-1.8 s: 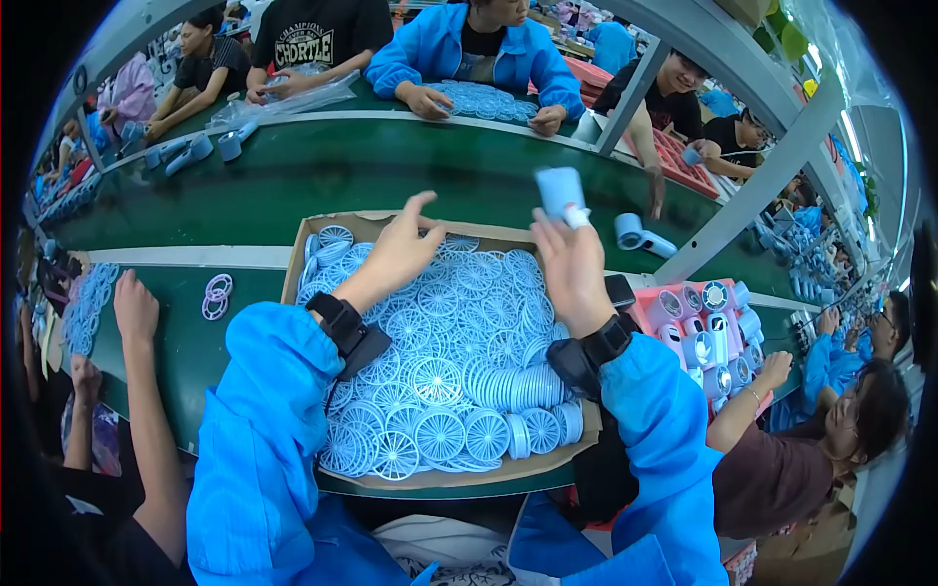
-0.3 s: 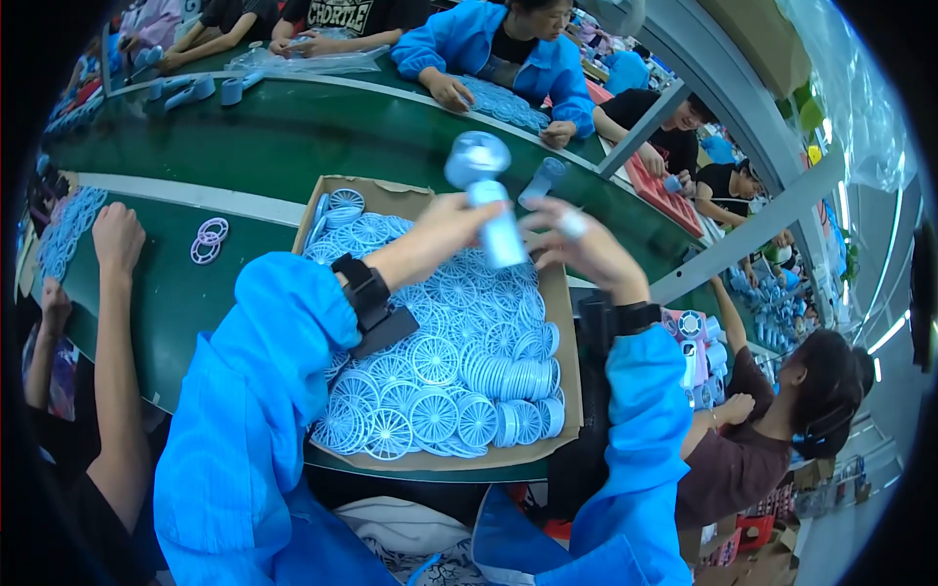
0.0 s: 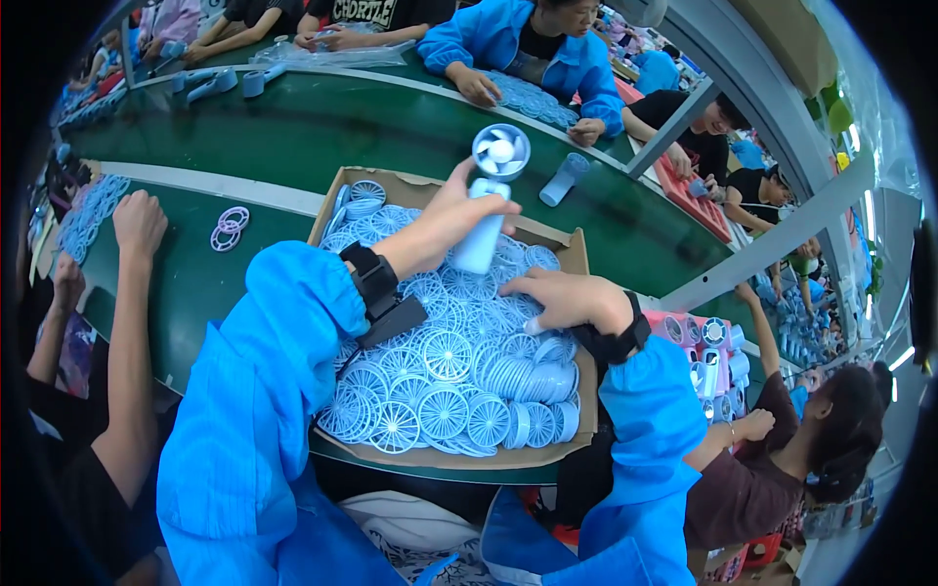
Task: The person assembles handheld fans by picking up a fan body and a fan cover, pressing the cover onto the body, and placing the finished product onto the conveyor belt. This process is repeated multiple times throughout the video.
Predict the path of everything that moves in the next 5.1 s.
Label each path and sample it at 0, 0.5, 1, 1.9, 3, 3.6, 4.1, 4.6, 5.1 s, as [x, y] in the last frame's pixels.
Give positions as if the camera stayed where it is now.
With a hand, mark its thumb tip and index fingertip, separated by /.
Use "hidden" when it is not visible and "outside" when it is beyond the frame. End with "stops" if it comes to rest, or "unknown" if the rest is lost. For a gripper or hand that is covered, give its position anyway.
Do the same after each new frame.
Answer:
light blue handheld fan: [488, 195] [490, 190] [483, 171] [467, 177] [497, 228] [500, 225] [498, 230] [501, 229] [509, 232]
round blue spoked fan cover: hidden [531, 251] [535, 206] [542, 181] [524, 192] stops
left hand: [508, 202]/[495, 168] [506, 186]/[467, 132] [510, 193]/[456, 107] [523, 197]/[441, 95] [515, 224]/[494, 141] [516, 235]/[503, 149] [515, 230]/[505, 152] [512, 230]/[506, 152] [523, 232]/[512, 159]
right hand: [525, 328]/[499, 287] [522, 273]/[519, 246] [530, 211]/[522, 192] [526, 213]/[542, 177] [523, 222]/[535, 179] [518, 228]/[529, 181] [518, 229]/[526, 183] [518, 227]/[528, 184] [530, 216]/[535, 174]

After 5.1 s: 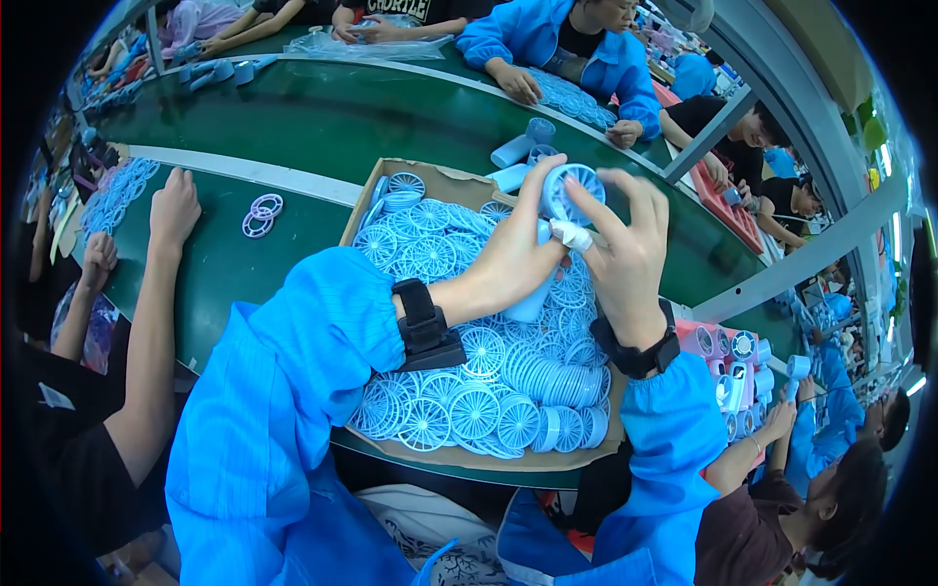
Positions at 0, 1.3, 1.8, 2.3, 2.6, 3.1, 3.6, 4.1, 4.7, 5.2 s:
light blue handheld fan: [548, 231] [685, 234] stops
light blue handheld fan: [523, 170] [523, 170] [488, 153] [548, 189] [546, 161] [567, 212] [557, 222] [554, 217] [555, 203] [551, 199]
round blue spoked fan cover: hidden hidden hidden hidden hidden hidden hidden [567, 211] [577, 213] [592, 204]
left hand: [566, 234]/[559, 159] [488, 144]/[477, 136] [471, 145]/[468, 130] [490, 187]/[486, 161] [503, 169]/[499, 148] [534, 191]/[494, 126] [541, 209]/[513, 143] [557, 211]/[521, 131] [566, 207]/[534, 112] [568, 200]/[533, 111]
right hand: [575, 219]/[582, 177] [536, 253]/[527, 224] [531, 287]/[521, 257] [538, 283]/[534, 262] [549, 273]/[542, 249] [561, 266]/[557, 261] [582, 248]/[573, 229] [591, 214]/[589, 193] [584, 217]/[572, 193] [606, 219]/[585, 189]

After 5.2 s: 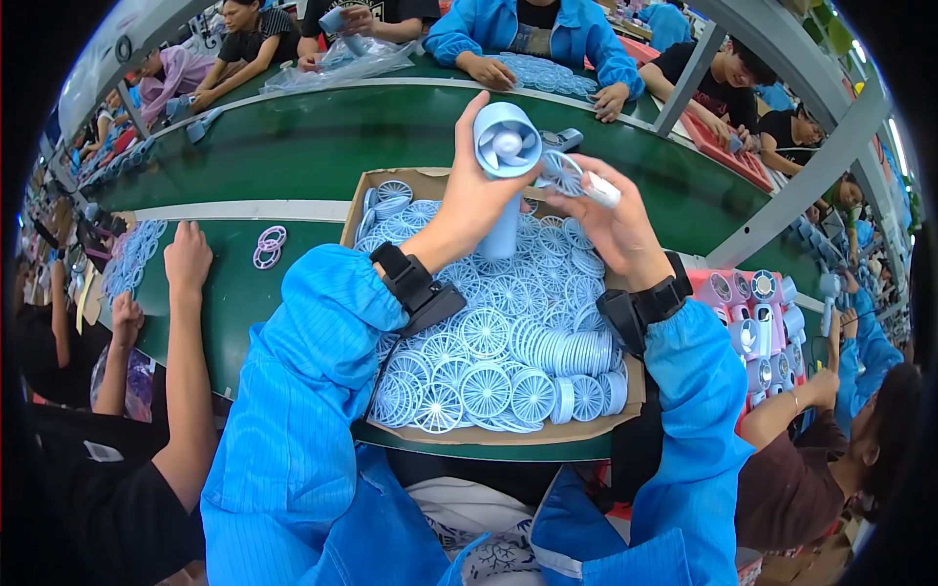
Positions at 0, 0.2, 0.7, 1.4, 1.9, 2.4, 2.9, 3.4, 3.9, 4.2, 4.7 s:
light blue handheld fan: [503, 176] [510, 206] [521, 207] [535, 203] [535, 213] [630, 169] [561, 31] stops
light blue handheld fan: hidden hidden hidden hidden hidden [522, 180] [508, 184] [510, 138] [496, 161] [521, 165] [509, 161]
round blue spoked fan cover: [563, 173] [542, 167] [543, 170] [553, 168] [552, 179] [624, 178] hidden hidden hidden hidden hidden
round blue spoked fan cover: hidden hidden hidden hidden hidden hidden [544, 253] [568, 197] [569, 173] [574, 173] [571, 162]
left hand: [538, 174]/[485, 97] [540, 197]/[500, 128] [542, 208]/[507, 127] [550, 182]/[544, 137] [562, 206]/[561, 155] [517, 180]/[520, 159] [507, 180]/[479, 171] [518, 136]/[483, 85] [512, 128]/[509, 120] [554, 173]/[500, 95] [547, 161]/[480, 91]
right hand: [578, 184]/[555, 160] [544, 198]/[549, 160] [542, 206]/[540, 171] [562, 178]/[553, 146] [568, 167]/[557, 155] [622, 172]/[609, 166] [547, 252]/[542, 234] [564, 204]/[552, 183] [568, 174]/[562, 160] [574, 171]/[567, 153] [563, 185]/[566, 146]

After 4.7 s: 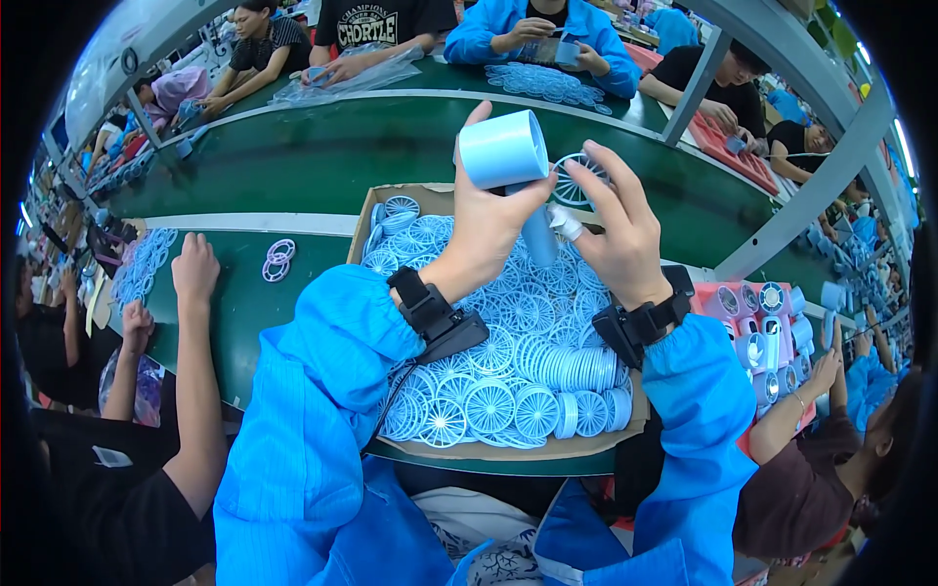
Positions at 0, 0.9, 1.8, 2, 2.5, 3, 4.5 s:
light blue handheld fan: [517, 179] [536, 215] [542, 231] [531, 237] [547, 229] [580, 188] [680, 199]
round blue spoked fan cover: [579, 179] [566, 176] [567, 186] [565, 196] [571, 191] [576, 146] hidden
left hand: [555, 179]/[488, 106] [559, 207]/[566, 187] [558, 226]/[574, 209] [556, 229]/[573, 213] [560, 183]/[567, 160] [549, 149]/[540, 126] [534, 179]/[493, 135]
right hand: [572, 202]/[574, 163] [561, 211]/[564, 165] [557, 216]/[554, 166] [562, 209]/[566, 143] [584, 180]/[569, 154] [585, 201]/[566, 191] [568, 200]/[558, 195]

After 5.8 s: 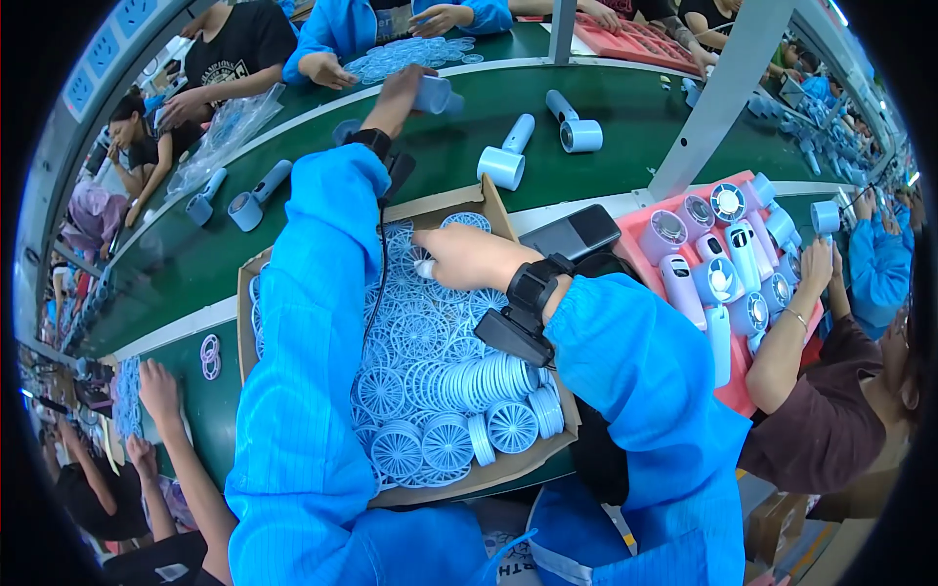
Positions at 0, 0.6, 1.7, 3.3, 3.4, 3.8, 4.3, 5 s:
light blue handheld fan: [435, 97] [213, 242] stops
light blue handheld fan: [507, 154] [505, 144] [301, 222] [355, 250] [352, 251] [342, 255] [338, 256] [331, 265]
round blue spoked fan cover: [421, 252] [423, 243] [391, 181] [355, 194] [354, 194] [360, 196] stops
left hand: [440, 87]/[439, 78] [489, 181]/[514, 131] [355, 207]/[243, 141] [392, 215]/[328, 157] [395, 215]/[328, 154] [392, 224]/[320, 153] [393, 224]/[324, 155] [393, 229]/[331, 161]
right hand: [418, 272]/[410, 248] [419, 260]/[414, 238] [392, 194]/[382, 168] [381, 227]/[352, 178] [381, 229]/[350, 182] stops

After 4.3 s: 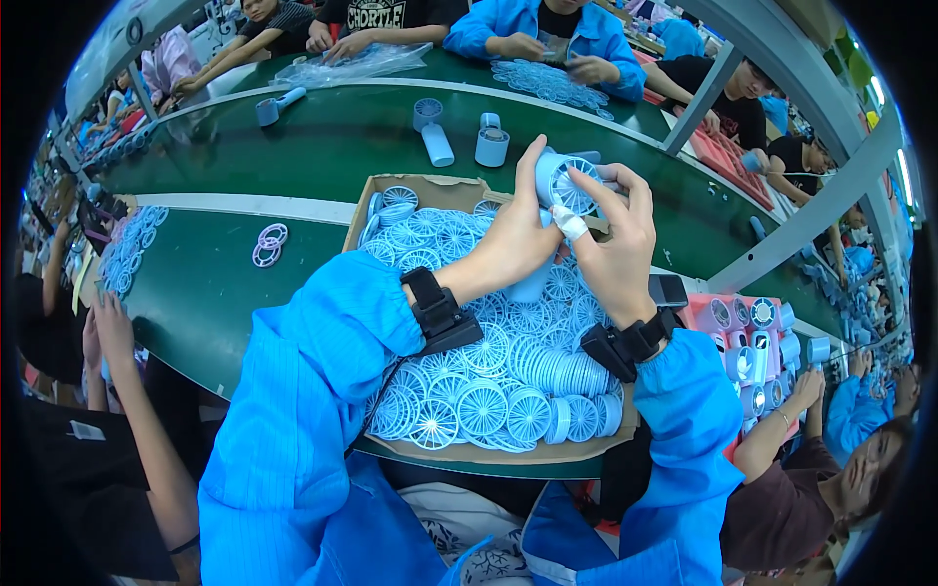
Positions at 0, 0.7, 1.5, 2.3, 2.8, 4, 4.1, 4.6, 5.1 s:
light blue handheld fan: [547, 220] [544, 223] [559, 222] [557, 197] [684, 216] [684, 216] [684, 216] hidden hidden
light blue handheld fan: hidden hidden hidden [575, 184] [563, 184] [500, 188] [500, 191] [518, 184] [520, 204]
round blue spoked fan cover: [576, 186] [574, 190] [579, 184] [537, 145] hidden hidden hidden hidden hidden
round blue spoked fan cover: hidden hidden hidden hidden hidden [545, 273] [537, 256] [570, 194] [582, 194]
left hand: [564, 221]/[538, 138] [565, 225]/[539, 146] [569, 188]/[558, 140] [523, 144]/[504, 125] [564, 174]/[574, 175] [520, 183]/[490, 131] [525, 187]/[489, 128] [560, 205]/[507, 106] [547, 205]/[522, 133]
right hand: [565, 216]/[575, 175] [565, 218]/[574, 178] [598, 190]/[585, 166] [553, 220]/[526, 234] [534, 299]/[525, 261] [551, 281]/[535, 264] [548, 263]/[537, 243] [572, 220]/[585, 183] [569, 223]/[579, 178]

